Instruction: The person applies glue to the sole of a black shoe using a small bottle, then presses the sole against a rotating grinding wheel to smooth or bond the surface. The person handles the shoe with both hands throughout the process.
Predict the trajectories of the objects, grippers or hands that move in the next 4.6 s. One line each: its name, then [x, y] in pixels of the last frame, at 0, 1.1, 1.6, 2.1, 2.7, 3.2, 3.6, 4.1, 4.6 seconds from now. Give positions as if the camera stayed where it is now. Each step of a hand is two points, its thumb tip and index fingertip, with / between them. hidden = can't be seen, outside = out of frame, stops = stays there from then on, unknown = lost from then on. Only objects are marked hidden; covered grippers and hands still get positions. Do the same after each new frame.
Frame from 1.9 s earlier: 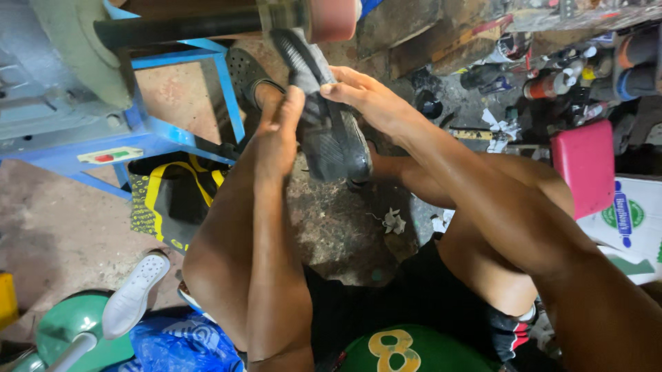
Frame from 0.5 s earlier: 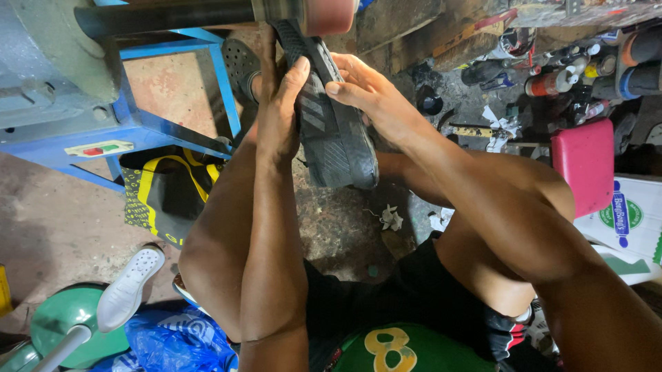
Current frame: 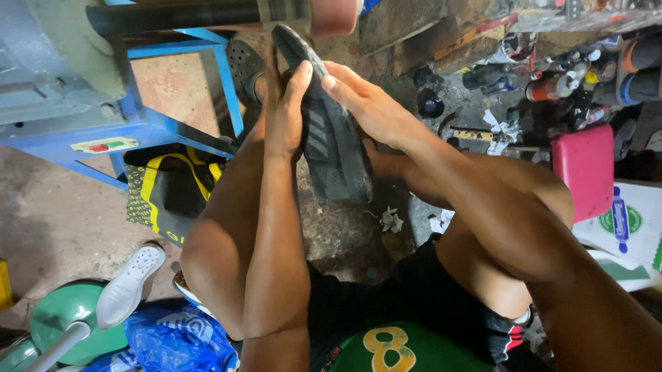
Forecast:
black sneaker with yellow-dotted sole: [328, 119] [329, 113] [331, 119] [336, 123] [331, 121] [337, 133] [344, 141] [339, 144] [328, 147]
left hand: [304, 70]/[280, 34] [296, 55]/[288, 25] [309, 67]/[287, 26] [321, 81]/[285, 37] [326, 99]/[277, 45] [327, 97]/[292, 64] [334, 98]/[290, 84] [327, 97]/[282, 91] [311, 95]/[279, 89]
right hand: [330, 79]/[324, 64] [329, 60]/[318, 47] [338, 76]/[321, 59] [345, 94]/[326, 69] [340, 113]/[326, 73] [345, 105]/[326, 91] [351, 105]/[335, 114] [342, 111]/[326, 121] [343, 131]/[324, 119]

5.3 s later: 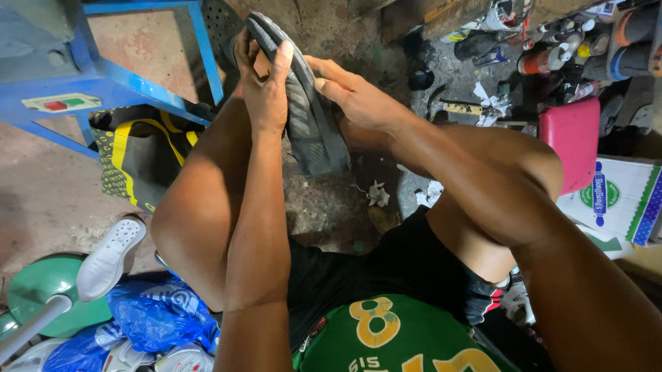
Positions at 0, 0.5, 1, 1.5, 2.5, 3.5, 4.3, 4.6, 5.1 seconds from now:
black sneaker with yellow-dotted sole: [304, 99] [314, 90] [295, 64] [275, 22] [273, 13] [265, 26] [281, 28] [258, 21] [239, 5]
left hand: [285, 40]/[248, 14] [282, 88]/[279, 53] [284, 66]/[284, 56] [260, 17]/[268, 22] [279, 19]/[280, 18] [301, 38]/[292, 34] [287, 59]/[283, 46] [300, 53]/[284, 53] [296, 35]/[277, 35]
right hand: [319, 86]/[299, 63] [331, 68]/[317, 76] [330, 47]/[317, 33] [289, 16]/outside [313, 5]/outside [323, 31]/outside [320, 55]/outside [303, 24]/outside [295, 5]/outside

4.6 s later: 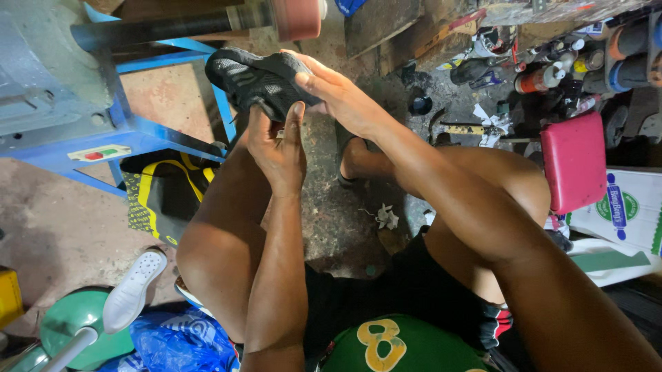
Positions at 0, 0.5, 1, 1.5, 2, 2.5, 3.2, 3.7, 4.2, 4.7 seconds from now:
black sneaker with yellow-dotted sole: [263, 80] [247, 69] [283, 109] [301, 115] [308, 98] [311, 96] [307, 95] [312, 88] [315, 93] [321, 95]
left hand: [299, 104]/[286, 104] [294, 91]/[279, 91] [253, 89]/[252, 85] [265, 88]/[267, 86] [250, 67]/[260, 55] [247, 59]/[257, 55] [257, 66]/[261, 75] [253, 60]/[258, 62] [258, 66]/[263, 67] [262, 69]/[266, 72]
right hand: [300, 79]/[286, 55] [293, 64]/[286, 36] [299, 101]/[284, 73] [306, 83]/[292, 79] [298, 70]/[286, 68] [304, 59]/[300, 59] [314, 69]/[308, 80] [324, 53]/[313, 57] [332, 61]/[320, 63] [329, 65]/[321, 62]

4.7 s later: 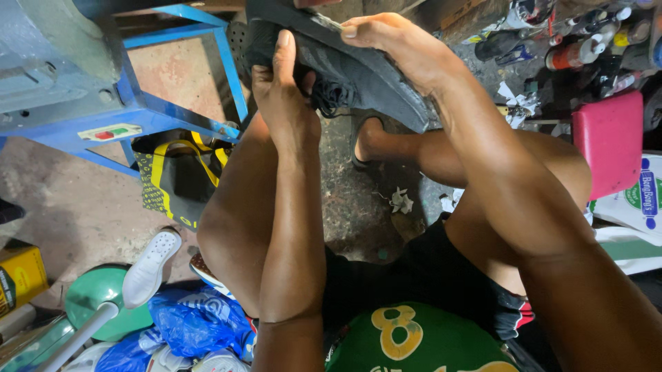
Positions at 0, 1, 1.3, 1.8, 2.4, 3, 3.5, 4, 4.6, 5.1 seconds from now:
black sneaker with yellow-dotted sole: [343, 66] [334, 63] [340, 64] [329, 59] [339, 68] [295, 67] [297, 49] [300, 45] [308, 47] [317, 52]
left hand: [280, 36]/[284, 40] [276, 36]/[276, 31] [279, 39]/[281, 38] [270, 31]/[269, 20] [284, 40]/[290, 40] [242, 55]/[239, 48] [265, 28]/[268, 14] [264, 17]/[264, 4] [276, 19]/[274, 7] [288, 31]/[280, 19]
right hand: [354, 31]/[344, 29] [355, 27]/[339, 27] [353, 35]/[340, 37] [345, 24]/[331, 22] [354, 41]/[329, 34] [385, 7]/[303, 59] [325, 68]/[317, 39] [331, 49]/[309, 36] [342, 49]/[320, 38] [359, 60]/[333, 38]

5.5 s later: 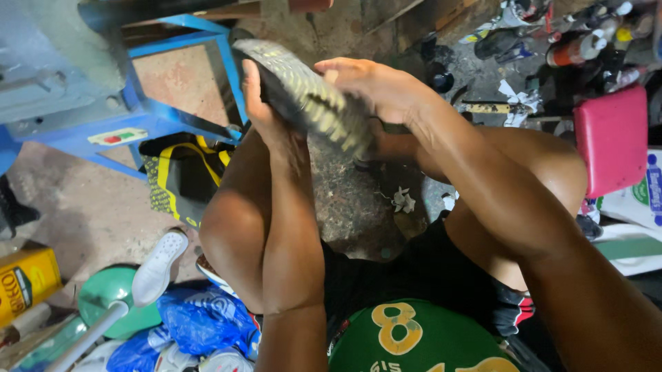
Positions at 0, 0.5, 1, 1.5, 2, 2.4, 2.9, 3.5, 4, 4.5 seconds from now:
black sneaker with yellow-dotted sole: [302, 95] [312, 93] [310, 134] [323, 148] [322, 134] [318, 112] [294, 81] [305, 56] [311, 62] [282, 56]
left hand: [240, 64]/[265, 52] [288, 102]/[293, 85] [337, 170]/[320, 147] [348, 197]/[331, 168] [306, 160]/[320, 146] [360, 150]/[325, 142] [257, 86]/[278, 72] [274, 33]/[296, 26] [280, 34]/[309, 34] [244, 54]/[256, 32]
right hand: [331, 71]/[313, 71] [315, 89]/[320, 77] [341, 159]/[334, 145] [359, 179]/[345, 155] [360, 177]/[349, 143] [355, 130]/[365, 100] [315, 101]/[309, 90] [323, 76]/[328, 38] [331, 79]/[332, 47] [340, 84]/[325, 49]

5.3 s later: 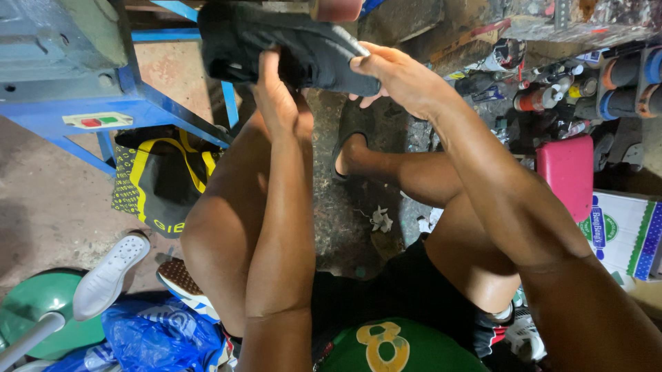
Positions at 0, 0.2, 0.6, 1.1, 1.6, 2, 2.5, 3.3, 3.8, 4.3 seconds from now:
black sneaker with yellow-dotted sole: [288, 52] [297, 59] [290, 47] [297, 52] [284, 54] [283, 53] [301, 77] [366, 98] [355, 104] [363, 110]
left hand: [269, 43]/[294, 34] [271, 48]/[298, 37] [284, 33]/[301, 27] [293, 42]/[302, 32] [252, 38]/[273, 35] [253, 38]/[273, 34] [258, 53]/[294, 34] [302, 83]/[330, 93] [322, 69]/[325, 58] [329, 74]/[335, 68]
right hand: [350, 65]/[338, 59] [350, 73]/[339, 50] [355, 72]/[343, 42] [363, 76]/[346, 48] [333, 56]/[327, 45] [331, 55]/[328, 41] [335, 109]/[325, 66] [357, 97]/[375, 73] [344, 67]/[350, 59] [354, 71]/[358, 63]

